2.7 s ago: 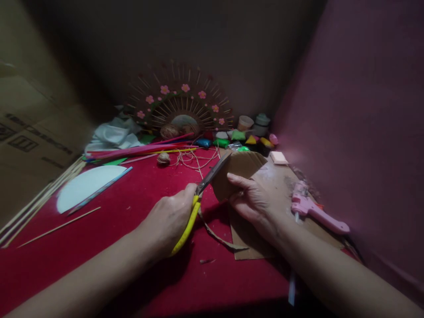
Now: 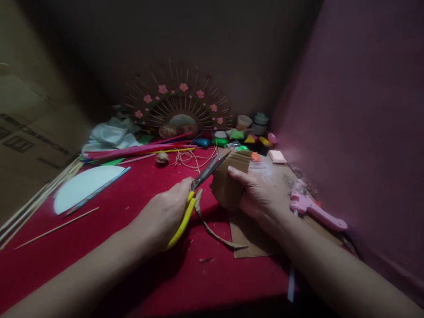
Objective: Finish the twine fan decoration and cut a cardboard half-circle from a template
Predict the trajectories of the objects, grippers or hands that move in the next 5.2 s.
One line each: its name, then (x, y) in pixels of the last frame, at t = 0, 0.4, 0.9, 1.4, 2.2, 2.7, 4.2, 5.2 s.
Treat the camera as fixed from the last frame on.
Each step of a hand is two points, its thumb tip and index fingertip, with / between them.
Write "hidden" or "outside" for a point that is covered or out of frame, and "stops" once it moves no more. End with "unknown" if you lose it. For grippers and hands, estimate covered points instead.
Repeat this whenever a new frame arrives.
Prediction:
cardboard half-circle: (231, 179) (229, 182) (229, 183) (228, 183) (228, 184) (225, 186) (226, 193) (222, 196)
left hand: (191, 204)/(195, 193) (193, 211)/(194, 201) (188, 206)/(190, 202) (194, 203)/(198, 195) (190, 211)/(192, 203) (195, 202)/(197, 192) (191, 207)/(191, 202) (185, 202)/(190, 193)
right hand: (229, 169)/(227, 161) (226, 172)/(224, 162) (226, 172)/(225, 164) (227, 172)/(226, 165) (226, 174)/(225, 160) (228, 170)/(224, 167) (234, 167)/(236, 178) (228, 171)/(224, 181)

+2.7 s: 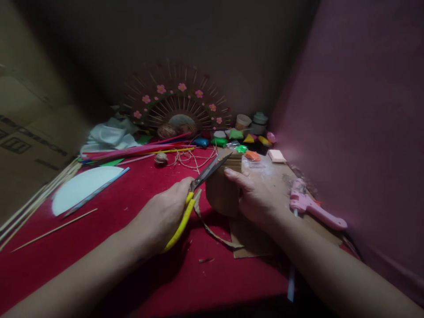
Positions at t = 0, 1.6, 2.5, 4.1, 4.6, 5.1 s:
yellow-handled scissors: (191, 189) (191, 194) (185, 188) (183, 187) (186, 190) (190, 193)
cardboard half-circle: (224, 185) (225, 193) (222, 196) stops
left hand: (194, 202)/(197, 192) (190, 208)/(191, 202) (184, 202)/(189, 193) (182, 199)/(190, 180) unknown
right hand: (227, 170)/(223, 167) (233, 166)/(235, 178) (227, 171)/(223, 180) (228, 169)/(230, 181) (229, 172)/(224, 179) (228, 171)/(225, 180)

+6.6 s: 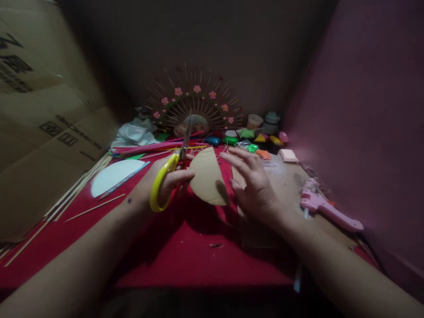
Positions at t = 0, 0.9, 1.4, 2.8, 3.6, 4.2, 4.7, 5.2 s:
yellow-handled scissors: (180, 157) (151, 144) (151, 142) (186, 161) (187, 162) (199, 170) (207, 175) (208, 176)
cardboard half-circle: (208, 178) (190, 135) (199, 132) (226, 159) (227, 158) (256, 153) (256, 156) (253, 157)
curved cardboard offcut strip: (222, 220) (208, 198) hidden hidden hidden hidden hidden hidden
left hand: (198, 172)/(197, 160) (177, 153)/(172, 138) (176, 148)/(173, 131) (204, 170)/(204, 171) (203, 172)/(205, 170) unknown
right hand: (233, 176)/(222, 157) (219, 214)/(215, 211) outside (231, 164)/(230, 163) (231, 164)/(232, 168) (240, 153)/(234, 153) (239, 154)/(238, 153) (237, 157)/(238, 156)

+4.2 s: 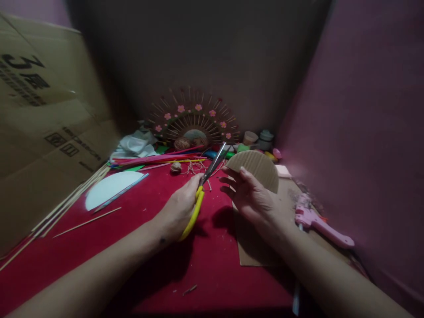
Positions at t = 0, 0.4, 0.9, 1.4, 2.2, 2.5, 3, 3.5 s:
yellow-handled scissors: (201, 184) (208, 190) (209, 190) (208, 190) stops

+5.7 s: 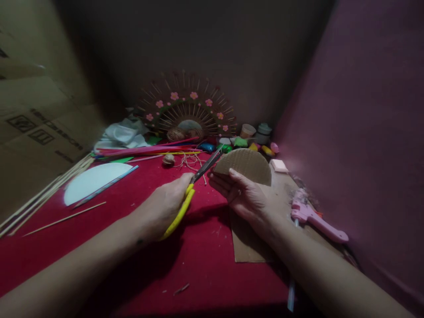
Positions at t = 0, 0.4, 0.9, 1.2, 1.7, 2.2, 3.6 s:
right hand: (230, 171)/(224, 170) (228, 175)/(220, 172) (227, 174)/(220, 174) (227, 174)/(221, 174) (228, 175)/(222, 175) (227, 175)/(220, 174) (226, 176)/(218, 175)

